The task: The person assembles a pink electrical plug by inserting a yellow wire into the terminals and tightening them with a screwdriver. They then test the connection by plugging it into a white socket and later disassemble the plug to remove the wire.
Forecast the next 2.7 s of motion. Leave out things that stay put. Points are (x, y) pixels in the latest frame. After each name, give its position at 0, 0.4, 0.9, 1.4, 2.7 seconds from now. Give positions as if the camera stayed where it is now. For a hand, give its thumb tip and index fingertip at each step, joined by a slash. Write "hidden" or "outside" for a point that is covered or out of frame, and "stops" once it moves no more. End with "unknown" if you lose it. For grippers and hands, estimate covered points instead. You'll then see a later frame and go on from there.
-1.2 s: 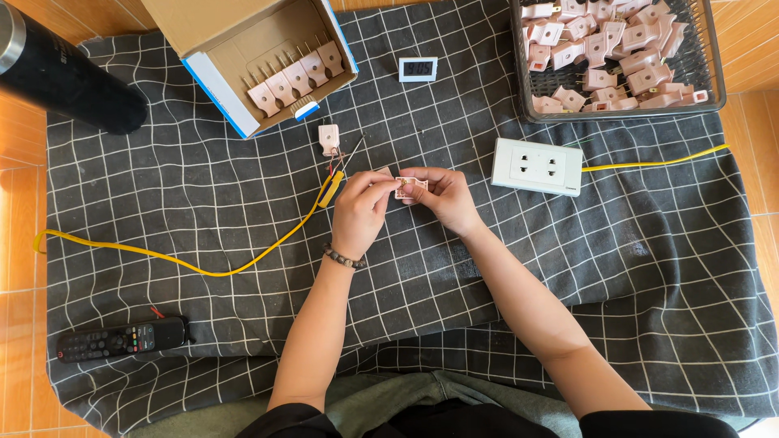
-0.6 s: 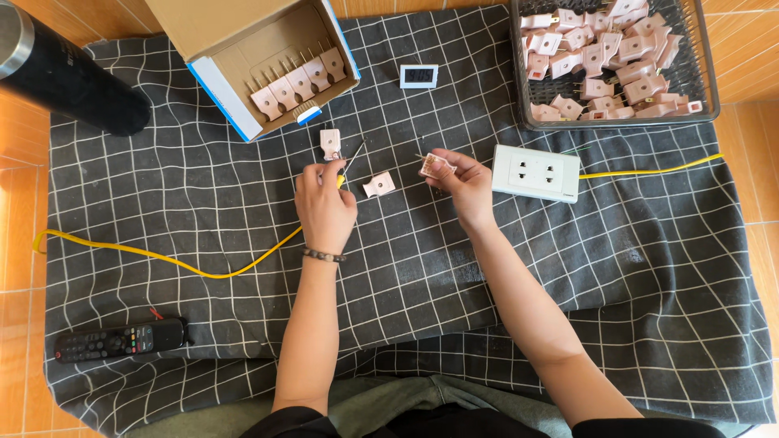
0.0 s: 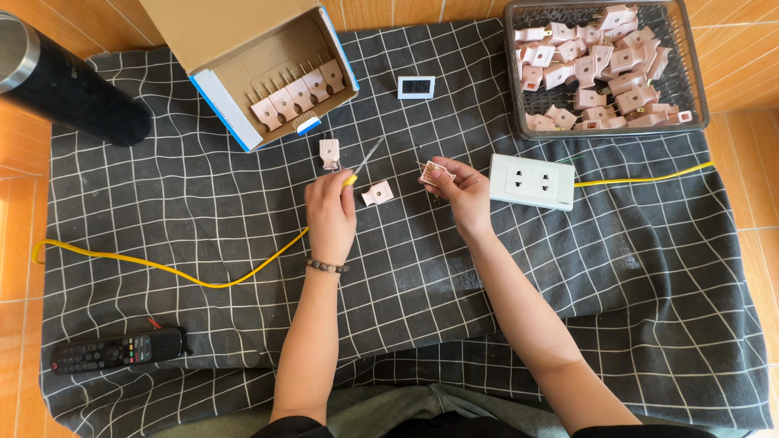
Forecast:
yellow-handled screwdriver: (352, 179) (387, 183) (389, 197) stops
left hand: (346, 186)/(350, 172) (374, 190)/(376, 177) (392, 202)/(391, 190) (386, 198)/(388, 198) (374, 191)/(373, 179)

